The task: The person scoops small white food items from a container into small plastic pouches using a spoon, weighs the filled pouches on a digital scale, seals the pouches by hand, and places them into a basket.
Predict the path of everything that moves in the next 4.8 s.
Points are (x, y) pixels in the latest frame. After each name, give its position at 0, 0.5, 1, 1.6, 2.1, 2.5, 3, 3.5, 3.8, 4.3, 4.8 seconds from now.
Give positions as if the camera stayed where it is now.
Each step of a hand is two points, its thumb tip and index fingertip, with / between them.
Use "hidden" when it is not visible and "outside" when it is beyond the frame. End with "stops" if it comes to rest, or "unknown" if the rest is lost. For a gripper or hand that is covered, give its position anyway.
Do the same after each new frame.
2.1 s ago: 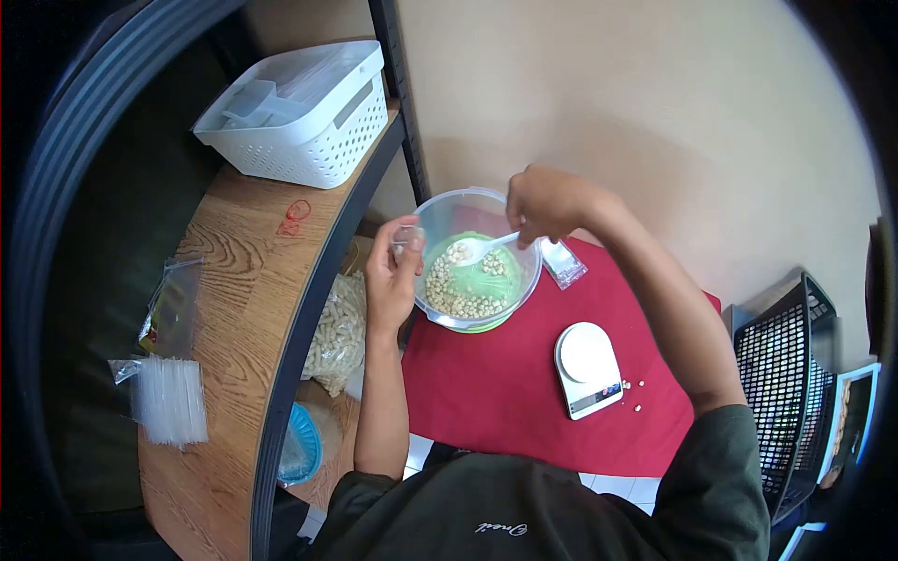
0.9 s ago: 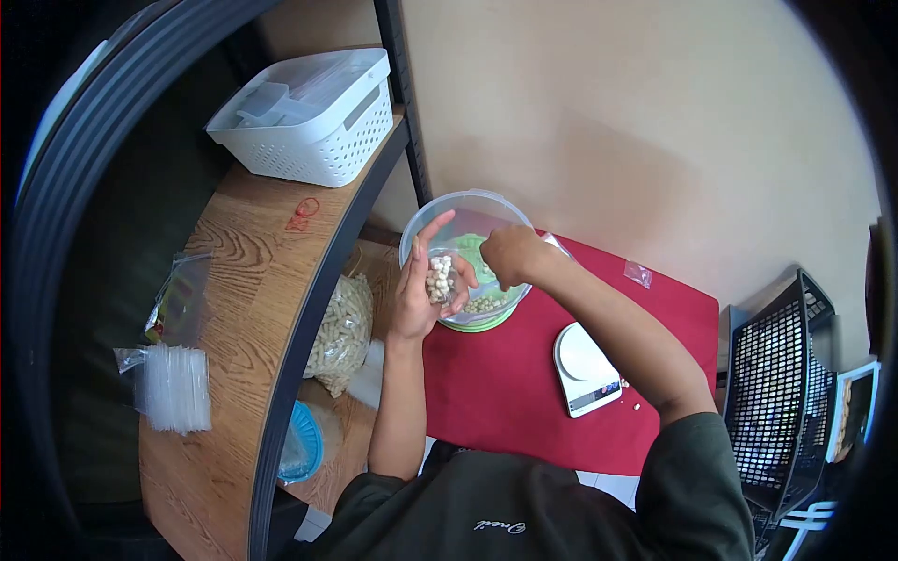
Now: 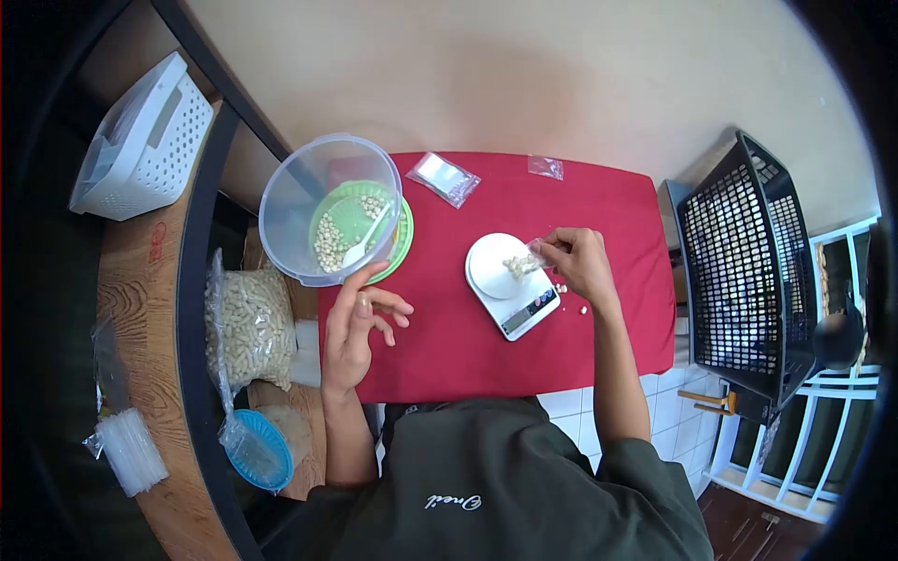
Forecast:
white plastic spoon: (366, 238) (366, 238) (366, 238) (366, 238) (366, 238) (366, 238) (353, 247) (362, 255) (330, 204) (334, 212) (329, 206)
small clear plastic pouch: (523, 262) (505, 266) (503, 264) (507, 263) (507, 257) (447, 281) (366, 338) (329, 335) (311, 323) (314, 326) (291, 305)
white digital scale: (511, 285) (511, 285) (511, 285) (511, 285) (512, 291) (489, 289) stops
left hand: (358, 294)/(380, 261) (415, 328)/(421, 311) (429, 324)/(431, 307) (505, 278)/(511, 247) (507, 272)/(512, 238) (449, 291)/(447, 258) (378, 336)/(370, 315) (332, 327)/(331, 306) (301, 319)/(311, 292) (311, 325)/(310, 298) (306, 302)/(280, 272)
right hand: (531, 247)/(531, 249) (517, 256)/(519, 254) (568, 268)/(570, 267) (574, 287)/(572, 284) (540, 316)/(555, 299) (522, 313)/(534, 308) (353, 221)/(351, 219) (359, 237)/(359, 236) (348, 195)/(352, 197) (334, 197)/(339, 197) (338, 178)/(336, 176)

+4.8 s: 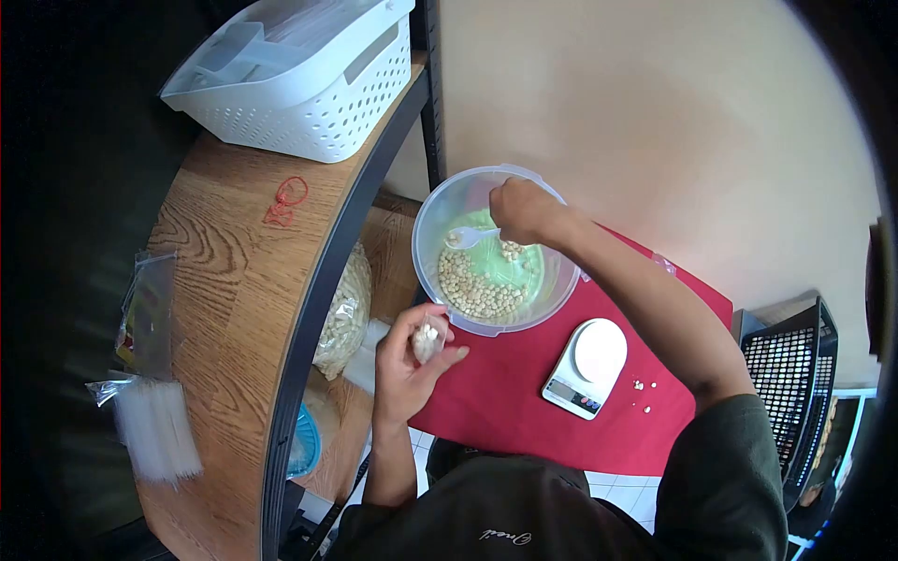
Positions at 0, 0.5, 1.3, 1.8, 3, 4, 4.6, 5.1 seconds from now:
white plastic spoon: (478, 236) (553, 235) (521, 263) (506, 276) stops
small clear plastic pouch: (428, 338) (498, 260) (479, 318) (579, 374) (605, 369) (601, 369) (654, 405) (697, 415)
left hand: (464, 351)/(441, 306) (529, 273)/(504, 237) (448, 287)/(494, 233) (590, 364)/(606, 324) (603, 337)/(605, 323) (548, 376)/(551, 363) (673, 392)/(670, 390) (711, 406)/(713, 406)
right hand: (511, 218)/(504, 212) (612, 233)/(606, 226) (539, 280)/(544, 270) (611, 383)/(609, 378) (631, 361)/(636, 350) (624, 372)/(625, 370) (678, 417)/(680, 414) (713, 419)/(717, 413)

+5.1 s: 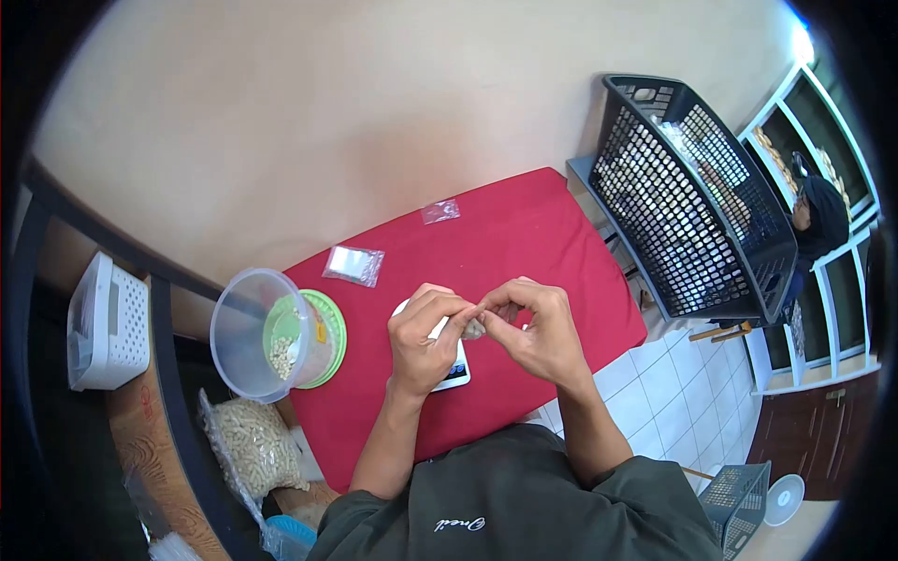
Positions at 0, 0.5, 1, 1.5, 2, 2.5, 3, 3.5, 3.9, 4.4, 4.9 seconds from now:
small clear plastic pouch: (474, 324) (586, 268) (757, 283) (682, 119) hidden hidden hidden hidden hidden hidden hidden
pack of empty plastic pouches: (354, 265) (354, 265) (354, 265) (354, 265) (354, 265) (354, 265) (352, 264) (353, 342) (353, 339) (354, 340) (370, 333)
left hand: (471, 308)/(470, 307) (592, 249)/(589, 253) (742, 279)/(738, 268) (568, 274)/(567, 281) (547, 317)/(546, 326) (449, 368)/(460, 386) (340, 444)/(345, 451) (326, 355)/(356, 309) (306, 328)/(332, 306) (299, 344)/(332, 313) (334, 324)/(351, 305)
right hand: (485, 317)/(487, 307) (659, 295)/(657, 283) (771, 274)/(768, 262) (688, 112)/(684, 111) (674, 95)/(674, 91) (523, 149)/(536, 139) (369, 264)/(374, 249) (388, 324)/(389, 313) (418, 358)/(410, 352) (405, 350)/(400, 342) (405, 344)/(398, 341)

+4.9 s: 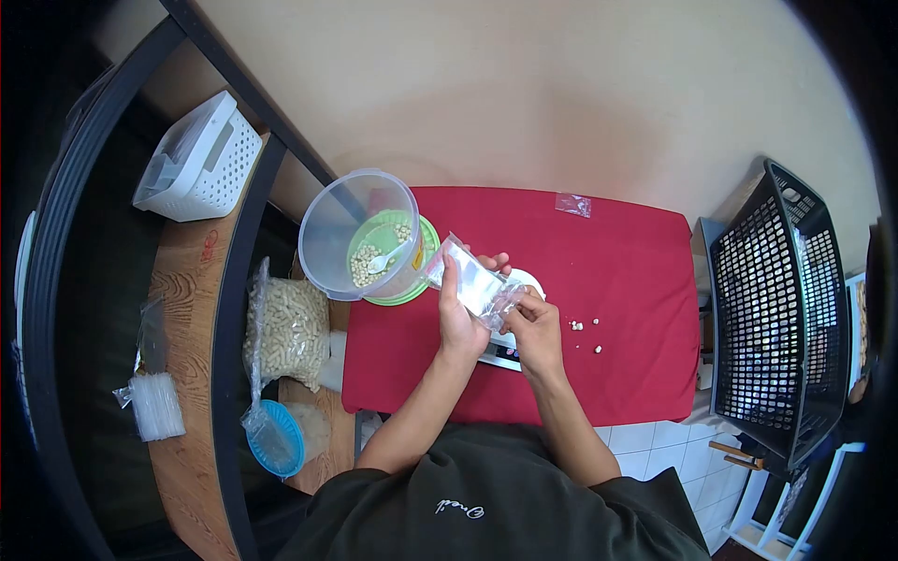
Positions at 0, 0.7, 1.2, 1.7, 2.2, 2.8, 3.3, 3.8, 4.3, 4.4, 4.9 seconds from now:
small clear plastic pouch: hidden (511, 273) (519, 263) (498, 283) (488, 299) (485, 314) (474, 321) (464, 311) (453, 301) (445, 300) (442, 333)
pack of empty plastic pouches: (474, 283) (479, 247) (456, 209) stops
left hand: (446, 258)/(469, 249) (496, 257)/(493, 248) (468, 216)/(463, 221) (504, 298)/(503, 287) (480, 321)/(481, 302) (473, 332)/(482, 320) (465, 335)/(467, 316) (456, 336)/(460, 322) (451, 329)/(450, 318) (452, 330)/(449, 319) (419, 326)/(424, 321)
right hand: (499, 309)/(495, 304) (518, 274)/(518, 278) (540, 277)/(539, 272) (519, 293)/(518, 290) (491, 313)/(494, 316) (484, 322)/(487, 325) (485, 329)/(485, 328) (472, 332)/(477, 333) (462, 314)/(467, 312) (462, 313)/(467, 309) (461, 324)/(454, 324)

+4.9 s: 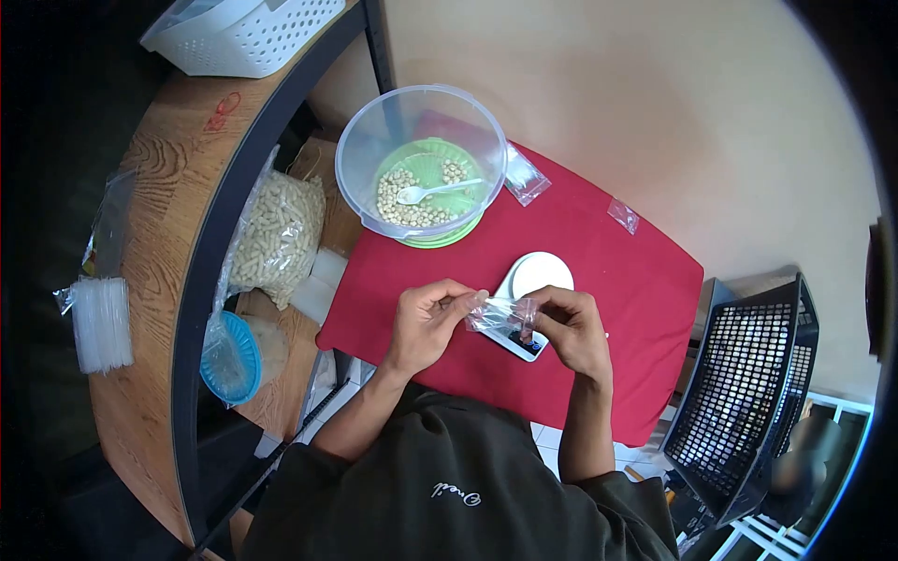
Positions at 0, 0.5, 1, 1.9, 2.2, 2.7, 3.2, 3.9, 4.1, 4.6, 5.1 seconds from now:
white plastic spoon: (436, 189) (436, 189) (436, 189) (415, 183) (446, 196) (419, 203) (424, 165) (465, 133) (474, 132) (472, 131) (447, 139)
small clear plastic pouch: (501, 316) (460, 297) (404, 279) (386, 268) (357, 261) (298, 289) (306, 285) (391, 172) (416, 160) (426, 160) (419, 164)
left hand: (479, 300)/(483, 295) (474, 312)/(471, 266) (433, 295)/(417, 255) (403, 290)/(395, 248) (374, 278)/(370, 243) (299, 297)/(301, 261) (313, 291)/(305, 250) (421, 177)/(398, 134) (444, 172)/(419, 125) (459, 175)/(432, 123) (451, 172)/(420, 124)
right hand: (525, 312)/(517, 310) (482, 289)/(490, 268) (418, 271)/(414, 234) (429, 174)/(429, 173) (439, 179)/(441, 176) (441, 178)/(438, 179) (453, 160)/(459, 154) (508, 130)/(503, 129) (518, 125)/(516, 123) (512, 106)/(508, 108) (466, 104)/(472, 103)

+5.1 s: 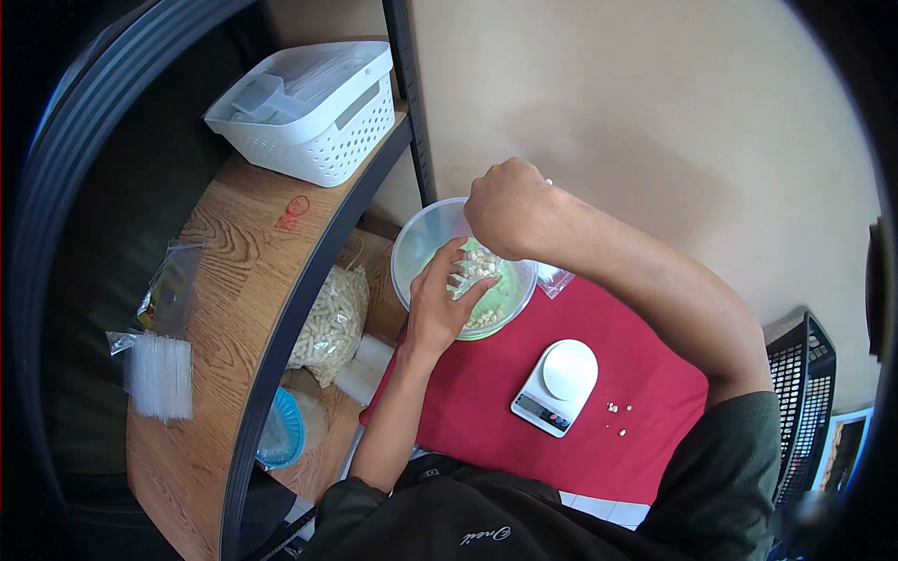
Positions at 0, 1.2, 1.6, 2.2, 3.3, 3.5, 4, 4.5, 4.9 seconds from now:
white plastic spoon: (490, 258) (467, 250) (480, 267) (462, 295) (499, 238) (499, 214) (493, 259) (488, 291) (488, 291)
small clear plastic pouch: (466, 275) (453, 271) (426, 281) (411, 273) (476, 262) (461, 259) (441, 308) (599, 358) (583, 371)
left hand: (492, 282)/(466, 240) (477, 272)/(456, 239) (408, 249)/(424, 225) (390, 248)/(414, 240) (495, 265)/(481, 239) (482, 260)/(468, 234) (415, 274)/(438, 235) (473, 365)/(496, 329) (472, 403)/(486, 392)
right hand: (505, 228)/(509, 226) (492, 226)/(496, 222) (496, 245)/(497, 239) (481, 286)/(475, 280) (532, 218)/(532, 220) (530, 214)/(530, 216) (483, 271)/(498, 256) (599, 363)/(598, 358) (591, 364)/(590, 366)

